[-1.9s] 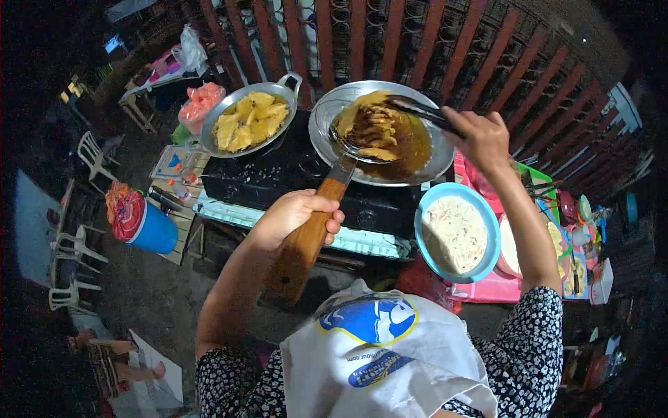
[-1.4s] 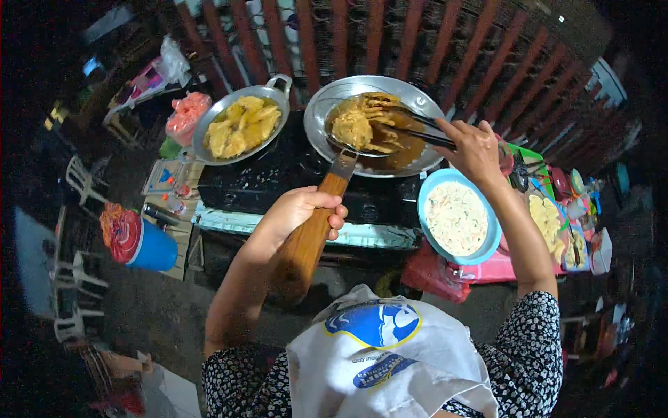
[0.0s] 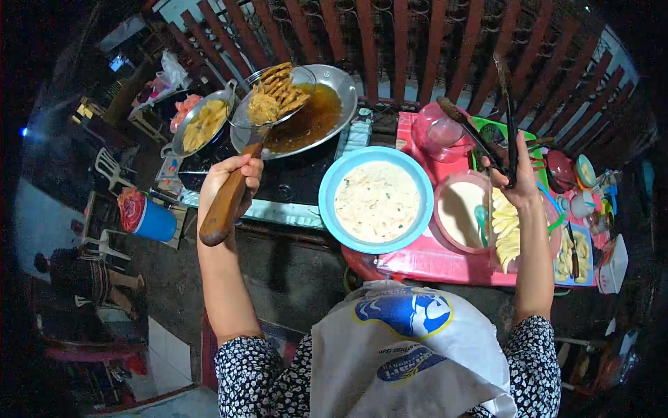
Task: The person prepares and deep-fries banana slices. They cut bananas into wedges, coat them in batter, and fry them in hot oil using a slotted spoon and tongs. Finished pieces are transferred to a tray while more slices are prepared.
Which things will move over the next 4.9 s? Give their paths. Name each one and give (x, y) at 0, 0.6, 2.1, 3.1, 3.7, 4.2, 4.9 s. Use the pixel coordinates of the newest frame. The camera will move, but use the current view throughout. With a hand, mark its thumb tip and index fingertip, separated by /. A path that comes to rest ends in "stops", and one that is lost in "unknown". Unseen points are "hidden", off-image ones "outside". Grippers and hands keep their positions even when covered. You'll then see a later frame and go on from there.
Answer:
wire skimmer with wooden handle: (254, 146) (307, 130) (465, 174) (476, 184) (495, 155) (509, 152) (511, 145)
black tongs: (493, 131) (551, 143) (519, 173) (464, 165) (497, 148) (517, 131) (533, 167)
batch of golden fritters: (276, 94) (330, 58) (445, 114) stops
left hand: (245, 153)/(253, 152) (303, 162)/(310, 152) (484, 205)/(484, 208) (376, 275)/(376, 261) (412, 255)/(408, 240) (422, 245)/(417, 233) (413, 237)/(412, 225)
right hand: (523, 133)/(483, 145) (576, 156)/(542, 153) (538, 182)/(515, 191) (471, 189)/(483, 165) (512, 177)/(511, 147) (523, 154)/(526, 126) (534, 181)/(534, 168)

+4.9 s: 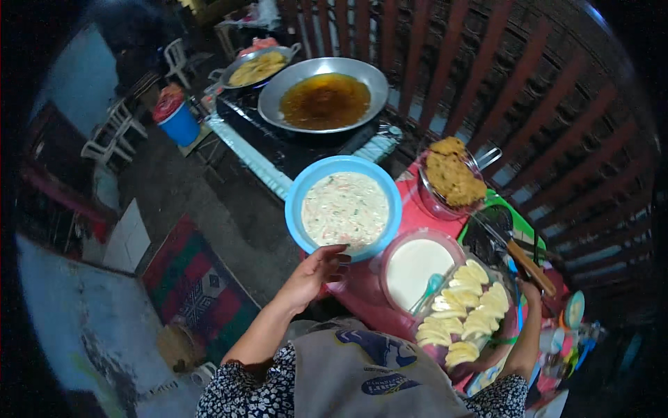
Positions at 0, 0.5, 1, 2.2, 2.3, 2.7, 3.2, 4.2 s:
left hand: (335, 261)/(344, 250) (320, 280)/(328, 272) (328, 350)/(336, 346) (401, 413)/(403, 404) outside/(413, 411) outside/(429, 411) (468, 412)/(471, 405) (494, 407)/(501, 404)
right hand: (517, 285)/(525, 274) (523, 287)/(529, 279) (464, 334)/(463, 333) outside outside (498, 410)/(506, 405) (509, 397)/(516, 396) outside

